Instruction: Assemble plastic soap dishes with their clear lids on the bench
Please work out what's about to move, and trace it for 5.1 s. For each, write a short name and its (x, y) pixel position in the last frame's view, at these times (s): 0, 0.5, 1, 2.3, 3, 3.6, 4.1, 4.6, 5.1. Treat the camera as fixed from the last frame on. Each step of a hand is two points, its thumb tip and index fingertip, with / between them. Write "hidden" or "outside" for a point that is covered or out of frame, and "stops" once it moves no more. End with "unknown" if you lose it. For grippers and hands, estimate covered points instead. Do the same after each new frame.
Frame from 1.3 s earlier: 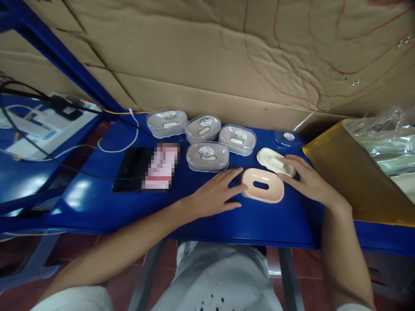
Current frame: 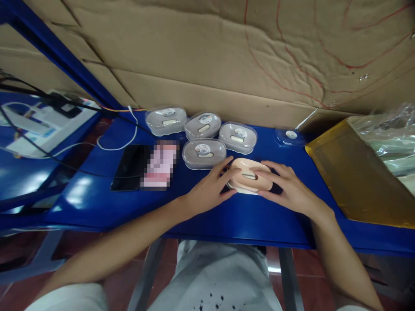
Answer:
peach slotted soap tray: (250, 175) (247, 171) (248, 172) (248, 175) (249, 179) (258, 181) (285, 154) (289, 147) (293, 141)
clear lid with sticker: (289, 137) (289, 137) (290, 137) (251, 175) (250, 178) (254, 177) (281, 150) (288, 143) (292, 136)
clear lid with sticker: (204, 150) (204, 150) (204, 150) (204, 150) (204, 150) (204, 150) (205, 153) (226, 171) (225, 170)
gray slotted soap tray: (204, 155) (204, 155) (204, 155) (204, 155) (204, 155) (204, 155) (206, 158) (226, 175) (225, 174)
left hand: (233, 190)/(241, 173) (231, 185)/(236, 171) (231, 185)/(236, 172) (232, 189)/(241, 169) (231, 190)/(242, 172) (229, 186)/(240, 173) (212, 163)/(206, 146) (227, 180)/(230, 156) (214, 159)/(204, 137)
right hand: (260, 192)/(252, 171) (255, 188)/(244, 171) (274, 160)/(279, 139) (252, 195)/(248, 170) (252, 195)/(245, 175) (251, 194)/(246, 174) (280, 164)/(275, 149) (272, 161)/(278, 140) (263, 169)/(266, 148)

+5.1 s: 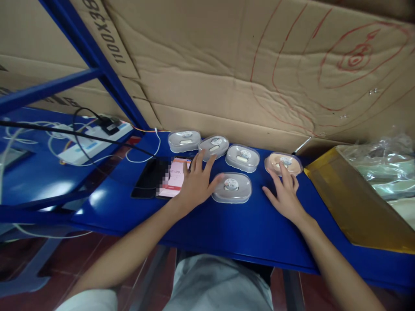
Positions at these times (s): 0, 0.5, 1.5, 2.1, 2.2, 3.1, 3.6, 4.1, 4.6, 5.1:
clear lid with sticker: (231, 185) (235, 187) (256, 180) (262, 177) (265, 178) (270, 188) stops
gray slotted soap tray: (231, 188) (235, 191) (243, 203) (243, 192) (237, 181) (229, 177) (230, 177) (230, 181) stops
clear lid with sticker: (244, 155) (244, 155) (244, 155) (244, 155) (244, 155) (247, 151) (246, 155) (246, 154) (254, 152) (254, 152)
gray slotted soap tray: (243, 159) (243, 159) (243, 159) (243, 159) (243, 159) (245, 155) (245, 159) (245, 158) (254, 161) (248, 166)
left hand: (223, 175)/(215, 156) (232, 208)/(238, 178) (241, 224)/(246, 203) (239, 213)/(243, 197) (236, 201)/(239, 186) (227, 192)/(236, 180) (225, 174)/(229, 165) (219, 154)/(215, 140) (214, 146)/(212, 140) (217, 155)/(218, 152)
right hand: (266, 187)/(268, 167) (259, 196)/(257, 177) (259, 195)/(258, 178) (267, 189)/(265, 175) (266, 191)/(263, 176) (254, 158)/(251, 148) (254, 157)/(250, 149) (247, 169)/(243, 157) (260, 159)/(261, 162) (255, 170)/(251, 171)

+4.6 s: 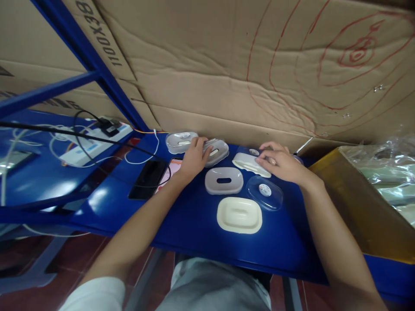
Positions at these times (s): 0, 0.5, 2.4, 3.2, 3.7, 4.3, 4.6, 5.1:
peach slotted soap tray: (289, 163) (289, 163) (281, 160) (277, 177) (285, 165) (293, 163) (290, 164) (281, 177)
gray slotted soap tray: (251, 163) (245, 168) (253, 153) stops
cream soap dish base: (250, 168) hidden (248, 178) stops
clear lid with sticker: (216, 148) (215, 148) (206, 149) stops
gray slotted soap tray: (215, 153) (216, 153) (235, 154) (228, 158) stops
clear lid with sticker: (183, 138) (183, 138) (183, 138) (183, 138) (181, 137) (182, 138) (184, 140) (223, 144)
left hand: (211, 147)/(209, 141) (214, 157)/(216, 153) (229, 166)/(234, 157) (206, 146)/(205, 138) (186, 147)/(182, 135) (184, 145)/(180, 134) (180, 137)/(178, 130) (220, 156)/(222, 143)
right hand: (257, 160)/(259, 164) (252, 172)/(249, 173) (279, 168)/(279, 153) (270, 186)/(272, 177) (281, 167)/(279, 167) (290, 154)/(286, 151) (286, 155)/(283, 150) (276, 166)/(274, 157)

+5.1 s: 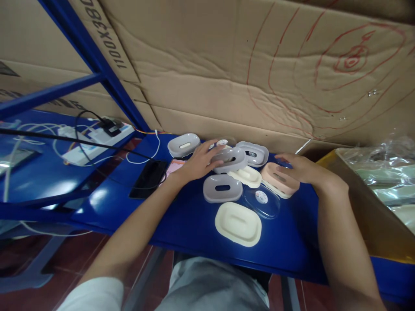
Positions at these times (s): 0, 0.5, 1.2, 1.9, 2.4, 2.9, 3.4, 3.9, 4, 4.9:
clear lid with sticker: (261, 200) (261, 200) (261, 200) (261, 200) (269, 201) (267, 201) (266, 199) (269, 203) stops
gray slotted soap tray: (223, 188) (223, 188) (223, 188) (223, 188) (223, 188) (223, 188) (223, 188) (227, 193) (226, 196) (225, 224)
cream soap dish base: (238, 224) (238, 224) (238, 224) (238, 224) (243, 226) (244, 226) (226, 229) (224, 229) stops
gray slotted soap tray: (184, 145) (188, 143) (199, 134) (239, 164) (235, 164) stops
left hand: (220, 157)/(223, 144) (189, 152)/(188, 142) (193, 139)/(194, 136) (232, 168)/(236, 154) (237, 223)/(243, 218) (231, 239)/(236, 225) (208, 236)/(212, 221) (217, 205)/(214, 180) (216, 209)/(212, 184) (214, 248)/(216, 217)
right hand: (275, 166)/(273, 158) (271, 168)/(269, 161) (271, 167)/(268, 161) (261, 168)/(254, 163) (263, 205)/(255, 197) (265, 204)/(259, 200) (252, 215)/(244, 207) (237, 249)/(229, 219) (237, 248)/(230, 217) (239, 245)/(229, 232)

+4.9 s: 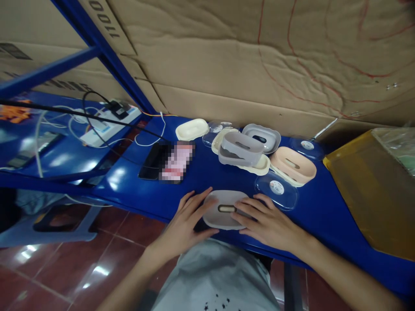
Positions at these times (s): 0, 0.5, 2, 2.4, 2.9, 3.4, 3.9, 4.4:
clear lid with sticker: (277, 190) (275, 190) (245, 204) (245, 204) (246, 205) (251, 205) (252, 207) (246, 203)
gray slotted soap tray: (226, 209) (228, 207) (245, 208) (245, 207) (246, 209) (250, 210) (250, 212) (247, 207)
cream soap dish base: (226, 210) (228, 207) (245, 210) (245, 210) (247, 211) (250, 211) (251, 213) (247, 209)
left hand: (217, 229)/(219, 201) (214, 223)/(221, 199) (230, 224)/(229, 193) (230, 224)/(230, 193) (230, 222)/(232, 194) (230, 223)/(233, 195) (230, 223)/(234, 195) (229, 219)/(232, 191)
right hand: (241, 229)/(232, 216) (268, 204)/(267, 179) (260, 222)/(246, 200) (258, 223)/(245, 201) (258, 224)/(247, 202) (263, 226)/(259, 203) (263, 229)/(257, 204) (254, 225)/(243, 201)

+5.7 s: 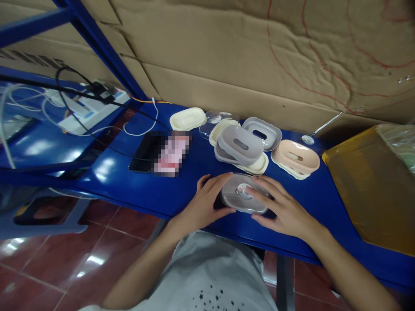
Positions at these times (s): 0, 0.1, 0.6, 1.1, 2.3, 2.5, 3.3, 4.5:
clear lid with sticker: (246, 192) (245, 190) (245, 188) (259, 195) (296, 188) stops
gray slotted soap tray: (246, 196) (245, 195) (245, 192) (258, 199) (294, 191) stops
cream soap dish base: (246, 199) (245, 198) (245, 195) (264, 206) (290, 189) stops
cream soap dish base: (257, 165) (257, 165) (257, 165) (257, 165) (249, 160) (244, 172) (231, 187) (232, 186)
gray slotted soap tray: (235, 153) (235, 153) (235, 153) (235, 153) (234, 144) (234, 144) (245, 156) (267, 159)
gray slotted soap tray: (241, 143) (241, 143) (241, 143) (241, 143) (232, 132) (233, 133) (247, 150) (268, 152)
left hand: (234, 208)/(234, 175) (234, 208)/(234, 175) (233, 205)/(239, 182) (250, 213)/(257, 188) (230, 153)/(229, 136) (230, 154)/(229, 136) (232, 160)/(235, 136) (238, 173)/(245, 160)
right hand: (255, 213)/(246, 189) (255, 211)/(245, 190) (254, 210)/(244, 189) (257, 213)/(257, 193) (247, 188)/(242, 167) (258, 194)/(238, 182) (233, 206)/(227, 186) (243, 186)/(248, 167)

